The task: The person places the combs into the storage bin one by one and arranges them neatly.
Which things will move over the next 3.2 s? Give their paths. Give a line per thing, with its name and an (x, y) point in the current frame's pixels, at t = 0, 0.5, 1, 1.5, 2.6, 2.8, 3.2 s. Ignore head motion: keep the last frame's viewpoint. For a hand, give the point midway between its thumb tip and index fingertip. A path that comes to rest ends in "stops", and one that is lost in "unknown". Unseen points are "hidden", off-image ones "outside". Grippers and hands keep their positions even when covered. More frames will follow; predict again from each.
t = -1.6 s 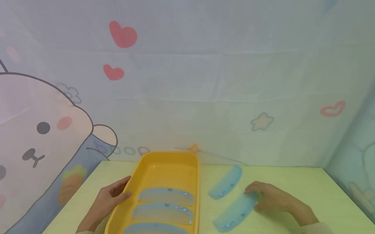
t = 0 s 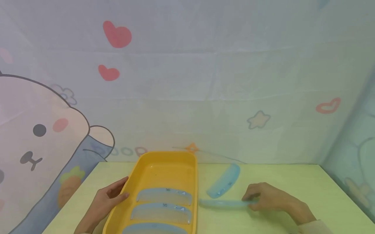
translucent blue comb: (227, 204) (226, 194) (226, 178) (218, 166) (183, 161) (180, 160) hidden
right hand: (240, 199) (240, 192) (240, 182) (231, 171) (199, 163) (194, 162) unknown

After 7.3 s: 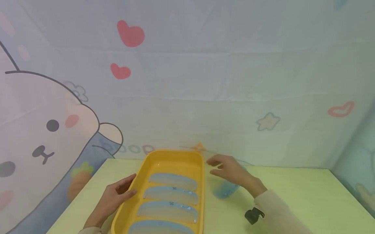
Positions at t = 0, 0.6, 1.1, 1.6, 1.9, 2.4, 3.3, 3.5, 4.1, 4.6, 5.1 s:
translucent blue comb: (229, 186) (229, 186) (229, 186) (231, 185) (231, 186) (232, 187) (232, 188) (232, 188) (231, 182) (232, 178) (233, 167)
right hand: (206, 164) (222, 166) (231, 170) (236, 175) (237, 177) (241, 178) (242, 184) (243, 185) (241, 179) (242, 175) (244, 168)

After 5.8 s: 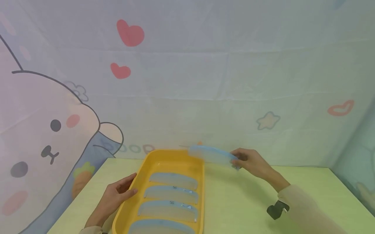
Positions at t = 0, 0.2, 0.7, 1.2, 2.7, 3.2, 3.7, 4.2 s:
translucent blue comb: (214, 156) (209, 154) (197, 153) (188, 154) (177, 164) (174, 165) stops
right hand: (227, 157) (221, 155) (208, 152) (199, 153) (188, 158) (187, 161) (189, 159) (189, 157)

